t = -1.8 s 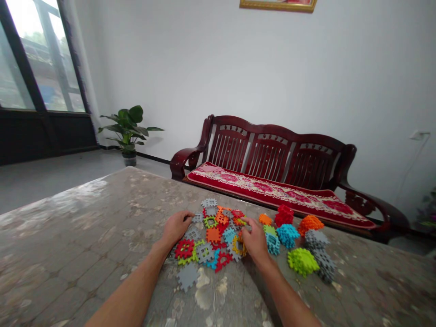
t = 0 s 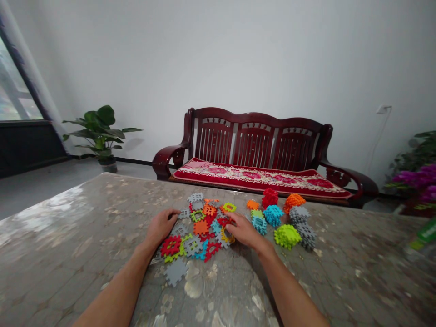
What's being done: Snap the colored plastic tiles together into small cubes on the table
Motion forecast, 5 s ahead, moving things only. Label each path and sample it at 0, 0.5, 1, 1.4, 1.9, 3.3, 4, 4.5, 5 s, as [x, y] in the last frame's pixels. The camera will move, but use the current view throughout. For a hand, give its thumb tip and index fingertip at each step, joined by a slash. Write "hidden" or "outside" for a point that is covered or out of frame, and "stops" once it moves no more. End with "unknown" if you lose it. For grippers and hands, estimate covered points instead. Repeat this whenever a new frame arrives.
red square plastic tile: [225, 222] [224, 221] [237, 213] [272, 190] stops
red plastic tile with cutout: [171, 246] [171, 246] [171, 246] [171, 246] [171, 246] [171, 246] [173, 245] [180, 229] [197, 234]
left hand: [175, 215]/[180, 214] [176, 215]/[180, 214] [176, 215]/[179, 214] [176, 215]/[179, 214] [176, 215]/[179, 214] [183, 218]/[184, 217] [169, 252]/[179, 240] [181, 233]/[187, 229] unknown
right hand: [229, 226]/[223, 214] [224, 231]/[219, 222] [237, 223]/[235, 208] [270, 194]/[272, 185] [271, 194]/[274, 185] [223, 243]/[222, 228] stops

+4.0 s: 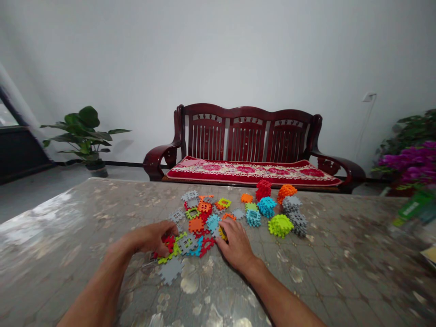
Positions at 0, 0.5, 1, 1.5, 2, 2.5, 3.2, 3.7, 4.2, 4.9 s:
red plastic tile with cutout: [167, 244] [174, 228] [192, 232] [212, 235] [218, 229] [264, 186] stops
left hand: [163, 252]/[174, 239] [175, 232]/[181, 227] unknown
right hand: [219, 237]/[217, 225] [219, 238]/[216, 225] [219, 239]/[217, 222] [214, 244]/[213, 221] [220, 236]/[219, 219] [262, 189]/[269, 181] [266, 184]/[273, 175] [240, 220]/[233, 207] [224, 244]/[218, 225] [228, 241]/[218, 231]

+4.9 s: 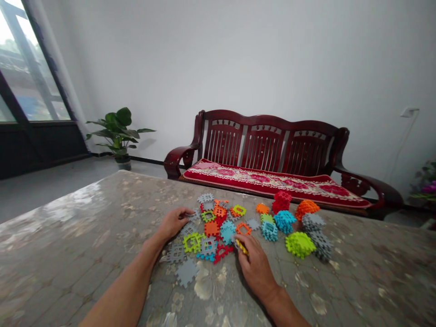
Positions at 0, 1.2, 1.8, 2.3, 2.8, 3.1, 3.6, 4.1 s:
yellow square frame tile: [240, 245] [243, 257] stops
gray window-pattern tile: [193, 216] [189, 216] [192, 219] [193, 221] [192, 221] [192, 218] [211, 221] [226, 233]
left hand: [188, 219]/[193, 215] [192, 221]/[190, 210] [193, 219]/[196, 216] [194, 229]/[195, 215] [193, 229]/[191, 220] [194, 226]/[191, 215] [213, 231]/[211, 214] [221, 246]/[226, 224]
right hand: [243, 251]/[233, 238] [244, 250]/[236, 240] [246, 246]/[238, 241] [247, 242]/[241, 239] [248, 243]/[241, 240] [249, 243]/[241, 239] [246, 247]/[240, 235] [233, 253]/[235, 230]

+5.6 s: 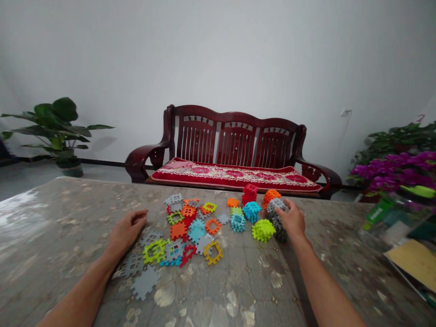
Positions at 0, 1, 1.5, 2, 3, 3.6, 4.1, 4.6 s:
gray window-pattern tile: [174, 251] [174, 251] [174, 251] [175, 249] [188, 247] [188, 250] [191, 247] [196, 245]
left hand: [145, 217]/[146, 213] [150, 223]/[153, 220] [167, 239]/[166, 234] [171, 244]/[168, 245] [179, 258]/[186, 238] [179, 260]/[189, 241] [184, 256]/[188, 241] [196, 241]/[192, 233]
right hand: [277, 207]/[283, 199] [199, 265]/[187, 254] [202, 257]/[193, 250] [205, 257]/[194, 250] [213, 249]/[205, 238] [202, 258]/[199, 239] [198, 258]/[198, 237] [202, 254]/[199, 233]

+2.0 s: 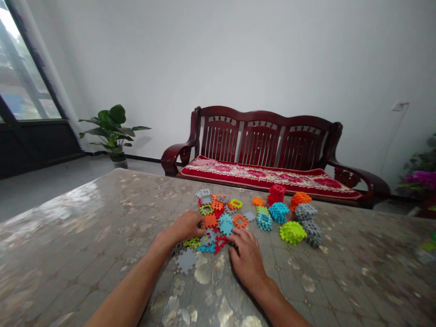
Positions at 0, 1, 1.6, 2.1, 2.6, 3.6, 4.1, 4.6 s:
gray window-pattern tile: [208, 237] [219, 237] [220, 239] [222, 237] [228, 235] [309, 208] stops
left hand: [204, 232]/[202, 232] [212, 245]/[217, 229] [212, 247]/[219, 232] [216, 244]/[219, 231] [228, 232]/[223, 225] [185, 205]/[185, 203] [186, 207]/[187, 206] [190, 211]/[192, 208]
right hand: [235, 248]/[225, 240] [242, 242]/[235, 231] [232, 248]/[229, 231] [228, 248]/[228, 229] [233, 245]/[230, 226] [309, 210]/[319, 199] [309, 209]/[318, 201] [240, 244]/[232, 233]

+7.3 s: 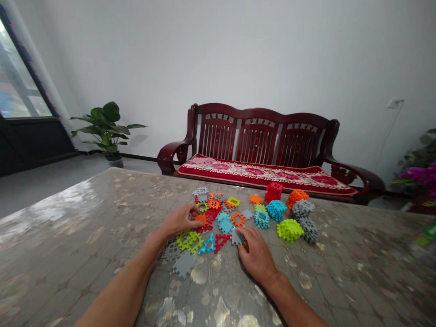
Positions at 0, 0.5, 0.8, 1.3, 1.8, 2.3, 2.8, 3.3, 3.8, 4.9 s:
solid orange square tile: [201, 219] [190, 217] hidden hidden hidden hidden hidden [190, 217] stops
red patterned plastic tile: hidden [209, 216] [209, 216] [209, 218] [206, 222] [209, 218] [212, 212] [226, 231] [245, 219] [276, 185]
left hand: [200, 223]/[198, 215] [188, 222]/[191, 213] [208, 223]/[208, 219] [206, 229]/[206, 224] [202, 228]/[207, 220] [202, 225]/[212, 211] [210, 218]/[212, 208] [226, 229]/[224, 212] [205, 206]/[205, 197] [183, 207]/[185, 202]
right hand: [245, 246]/[235, 230] [244, 247]/[235, 231] [243, 247]/[234, 232] [242, 246]/[233, 235] [242, 246]/[233, 234] [243, 246]/[233, 234] [240, 244]/[234, 232] [233, 239]/[230, 219] [249, 226]/[250, 210] [276, 188]/[284, 178]

